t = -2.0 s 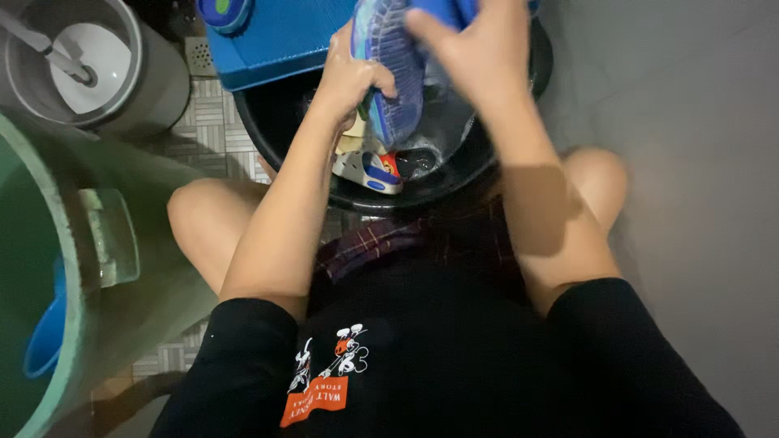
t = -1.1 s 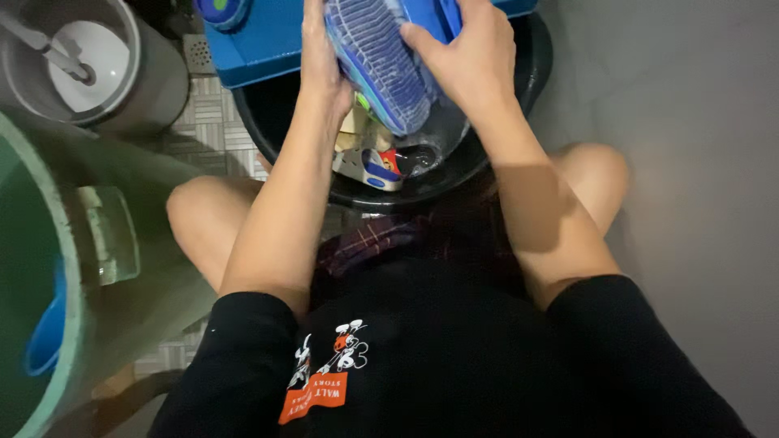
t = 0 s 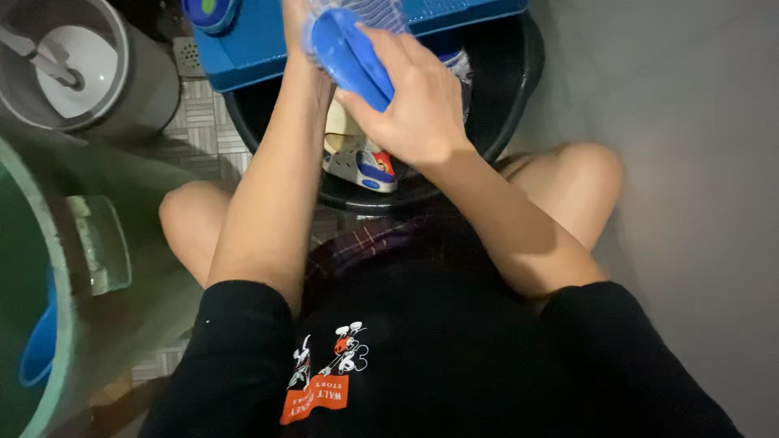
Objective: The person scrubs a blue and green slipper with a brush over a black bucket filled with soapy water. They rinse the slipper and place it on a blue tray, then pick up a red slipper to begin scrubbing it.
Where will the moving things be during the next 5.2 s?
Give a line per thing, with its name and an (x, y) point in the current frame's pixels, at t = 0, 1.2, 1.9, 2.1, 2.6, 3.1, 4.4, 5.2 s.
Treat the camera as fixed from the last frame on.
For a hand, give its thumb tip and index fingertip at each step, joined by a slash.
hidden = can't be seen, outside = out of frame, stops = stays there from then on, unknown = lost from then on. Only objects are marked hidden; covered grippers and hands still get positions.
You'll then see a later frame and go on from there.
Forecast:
blue clog slipper with green strap: (360, 12) hidden (366, 27) (371, 25) (347, 24) (365, 22) (351, 36) (376, 47)
blue scrub brush: (353, 58) (437, 39) (414, 37) (421, 37) (392, 36) (437, 48) (407, 72) (446, 28)
right hand: (357, 87)/(381, 30) (403, 37)/outside (379, 45)/outside (390, 35)/outside (371, 67)/(404, 9) (410, 38)/outside (387, 88)/(416, 37) (410, 40)/(431, 8)

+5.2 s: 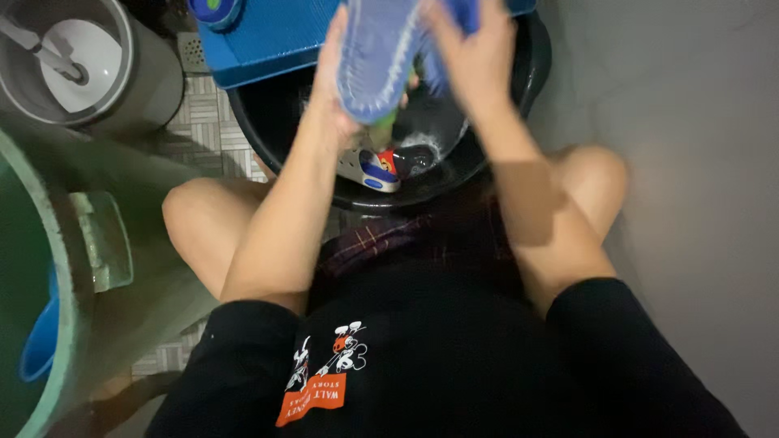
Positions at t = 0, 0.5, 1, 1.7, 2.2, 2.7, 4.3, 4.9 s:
blue clog slipper with green strap: (380, 43) (364, 34) (354, 29) (351, 31) (362, 43) (385, 51) (388, 59) (400, 57)
blue scrub brush: (450, 24) (426, 44) (403, 87) (398, 99) (410, 41) hidden (456, 5) (459, 46)
left hand: (343, 7)/(400, 22) outside/(386, 9) outside outside (363, 11)/outside (386, 38)/(362, 4) (380, 50)/(376, 2) (392, 39)/outside
right hand: (414, 37)/(436, 4) (406, 49)/(431, 14) (389, 87)/(409, 52) (382, 111)/(407, 57) (390, 57)/(416, 10) unknown

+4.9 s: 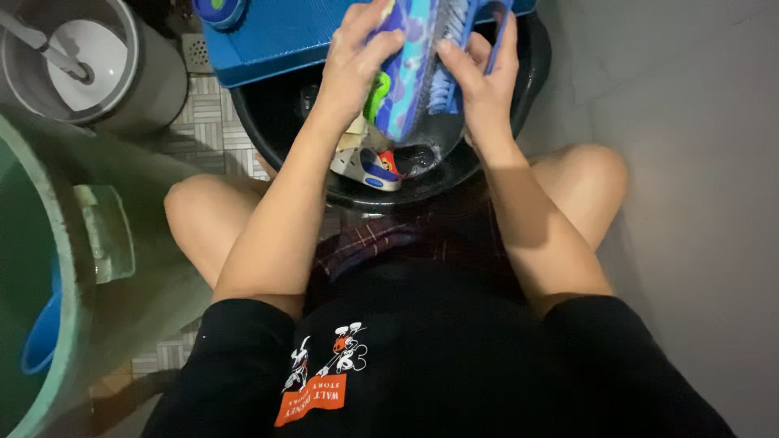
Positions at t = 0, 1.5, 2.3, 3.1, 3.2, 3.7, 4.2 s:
blue clog slipper with green strap: (404, 58) (398, 38) (407, 45) (419, 19) (424, 15) (404, 39) (431, 35)
blue scrub brush: (463, 49) (457, 32) (466, 55) (386, 65) (400, 60) (462, 48) (513, 48)
left hand: (396, 40)/(395, 1) (413, 77)/(388, 12) (422, 77)/(406, 14) (406, 54)/(394, 6) (402, 53)/(391, 9) (410, 80)/(395, 18) (406, 90)/(387, 34)
right hand: (445, 52)/outside (417, 34)/outside (471, 28)/outside (388, 87)/(419, 17) (384, 94)/(412, 18) (440, 39)/(463, 4) (550, 2)/(501, 2)

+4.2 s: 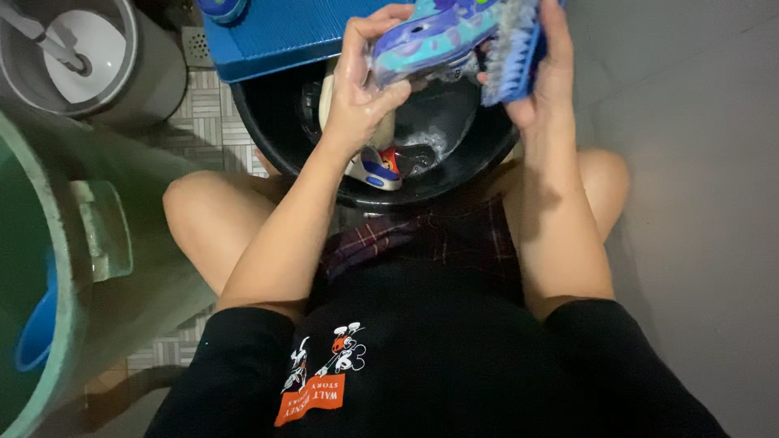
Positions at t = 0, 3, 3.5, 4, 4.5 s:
blue clog slipper with green strap: (436, 34) (402, 36) (426, 43) (392, 67) (384, 72)
blue scrub brush: (517, 49) (485, 16) (501, 16) (467, 25) (427, 37)
left hand: (409, 90)/(390, 33) (387, 108)/outside (408, 104)/(404, 4) (377, 48)/outside (373, 53)/(370, 5)
right hand: (556, 2)/(506, 1) (427, 28)/outside (458, 10)/outside (411, 87)/outside (396, 71)/(443, 3)

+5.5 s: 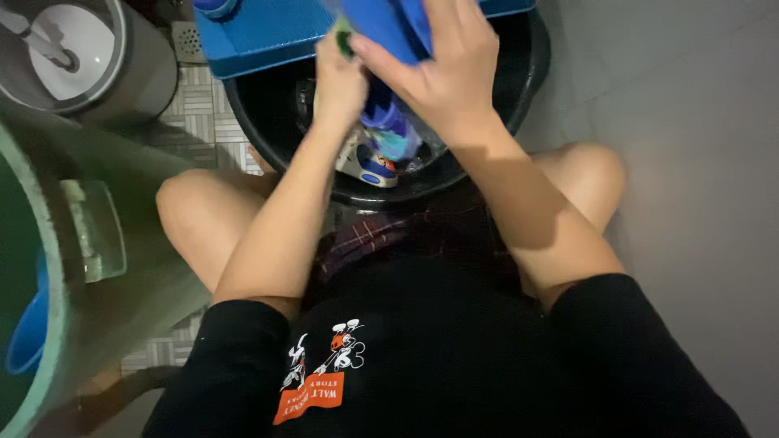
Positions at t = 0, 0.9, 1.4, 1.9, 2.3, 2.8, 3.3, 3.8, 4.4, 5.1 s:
blue clog slipper with green strap: (383, 95) (379, 68) (381, 42) (369, 44) (360, 46) (409, 61) (390, 76) (383, 79) (385, 82) (386, 87)
blue scrub brush: (389, 24) (426, 79) (442, 71) (449, 70) (437, 67) (463, 66) (465, 42) (420, 59) (432, 40) (479, 31)
left hand: (360, 48)/(353, 28) (367, 44)/(370, 9) (362, 26)/outside unknown
right hand: (364, 54)/outside (389, 106)/(433, 44) (410, 97)/(451, 40) (411, 101)/(446, 39) (407, 92)/(442, 38) (480, 45)/(468, 20) (450, 48)/(463, 17) (418, 70)/(441, 24) (439, 49)/(458, 12) (464, 9)/outside

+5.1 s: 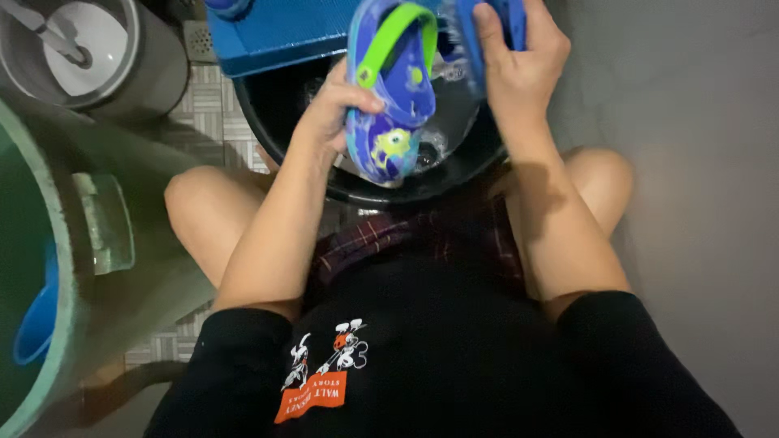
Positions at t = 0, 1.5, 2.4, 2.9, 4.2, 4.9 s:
blue clog slipper with green strap: (392, 85) (368, 83) outside (378, 51) (392, 95) (366, 89)
blue scrub brush: (487, 30) (503, 36) (416, 31) outside outside outside
left hand: (379, 110)/(400, 50) (335, 33)/(412, 26) (347, 23)/(334, 3) (359, 33)/(387, 44) (377, 73)/(404, 88) (350, 76)/(382, 77)
right hand: (472, 8)/outside outside (407, 22)/(432, 10) outside (484, 56)/(475, 63) (350, 79)/(364, 92)

